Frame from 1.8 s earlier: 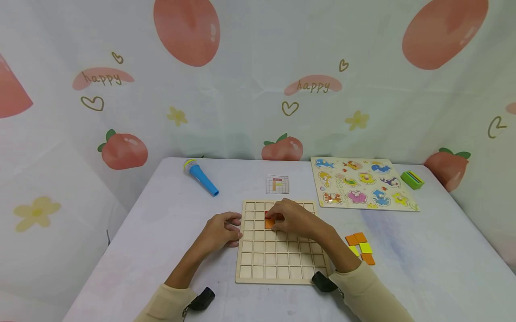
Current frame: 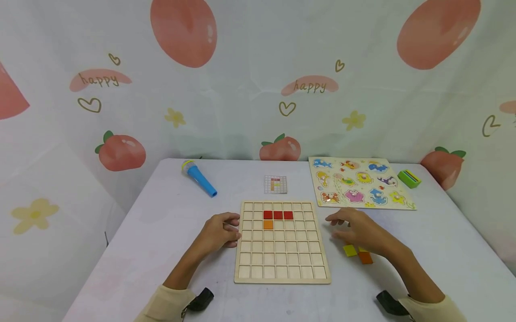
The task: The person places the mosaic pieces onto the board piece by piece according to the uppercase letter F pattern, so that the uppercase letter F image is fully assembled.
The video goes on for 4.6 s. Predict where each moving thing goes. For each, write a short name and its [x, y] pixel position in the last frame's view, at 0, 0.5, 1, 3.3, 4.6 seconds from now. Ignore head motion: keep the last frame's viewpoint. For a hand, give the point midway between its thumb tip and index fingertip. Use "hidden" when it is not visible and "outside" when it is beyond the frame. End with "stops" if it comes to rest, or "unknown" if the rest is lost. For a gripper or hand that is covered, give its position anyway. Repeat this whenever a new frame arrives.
orange square mosaic tile: [349, 239] [349, 239] [349, 239] [319, 230] [281, 230]
right hand: [326, 230] [341, 236] [345, 239] [316, 232] [276, 233]

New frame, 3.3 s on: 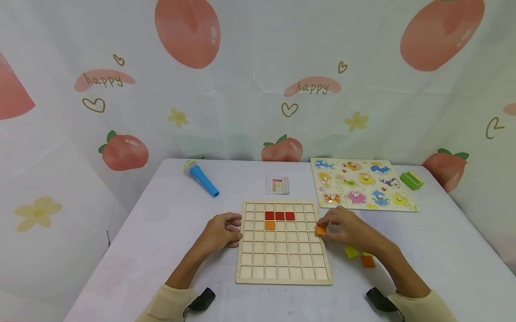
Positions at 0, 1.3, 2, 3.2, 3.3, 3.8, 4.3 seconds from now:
orange square mosaic tile: [321, 231] [283, 230] [272, 234] stops
right hand: [318, 233] [278, 234] [267, 237] [274, 234] [278, 233] [301, 233] [326, 235]

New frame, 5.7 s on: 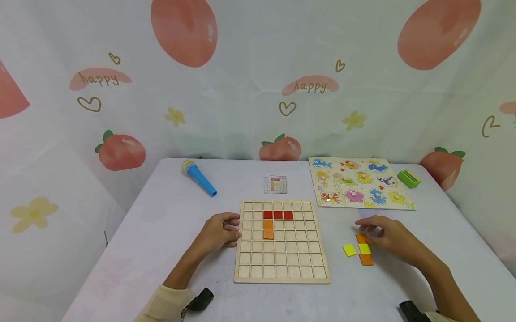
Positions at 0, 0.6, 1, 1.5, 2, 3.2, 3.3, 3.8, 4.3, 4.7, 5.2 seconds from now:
orange square mosaic tile: [361, 239] [362, 239] [362, 238] [362, 237] [351, 235] [310, 235] [305, 237] [292, 240] [281, 242] [272, 242] [269, 244]
right hand: [359, 235] [358, 240] [361, 242] [358, 240] [348, 238] [306, 239] [301, 241] [287, 245] [276, 246] [268, 246] [265, 247]

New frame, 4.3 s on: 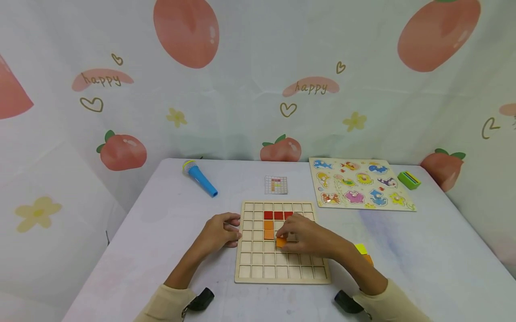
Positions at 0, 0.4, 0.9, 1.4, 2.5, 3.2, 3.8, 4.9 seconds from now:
orange square mosaic tile: [281, 242] [273, 242] [270, 244] stops
right hand: [277, 246] [269, 247] [265, 248] [264, 249] [300, 244] [330, 243] [350, 252] [365, 263]

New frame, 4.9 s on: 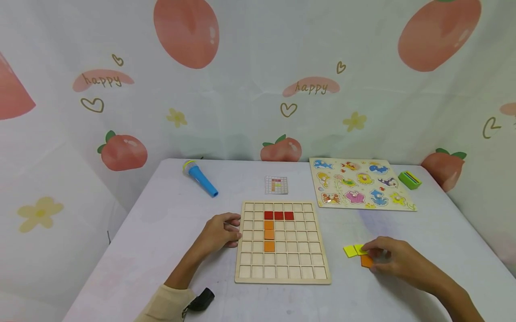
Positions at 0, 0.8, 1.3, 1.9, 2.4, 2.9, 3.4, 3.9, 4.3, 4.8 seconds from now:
orange square mosaic tile: [367, 261] [365, 262] [356, 255] [339, 251] [319, 250] [303, 248] [287, 249] [276, 255] [271, 257] [270, 258]
right hand: [365, 264] [363, 266] [354, 259] [336, 254] [316, 254] [300, 252] [284, 253] [272, 259] [267, 261] [265, 261]

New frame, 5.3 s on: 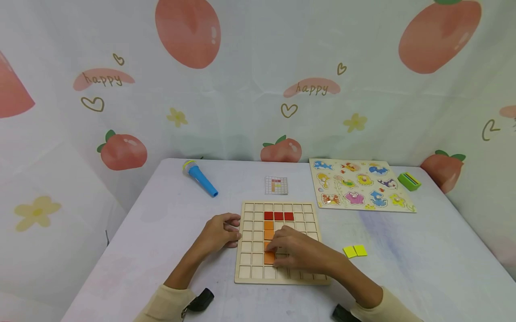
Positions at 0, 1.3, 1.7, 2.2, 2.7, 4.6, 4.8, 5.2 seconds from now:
yellow square mosaic tile: [350, 252] [350, 252] [350, 252] [350, 252] [351, 252] [317, 240] [311, 240] [300, 238]
right hand: [267, 262] [327, 250] [341, 252] [346, 255] [348, 258] [314, 245] [308, 244] [298, 242]

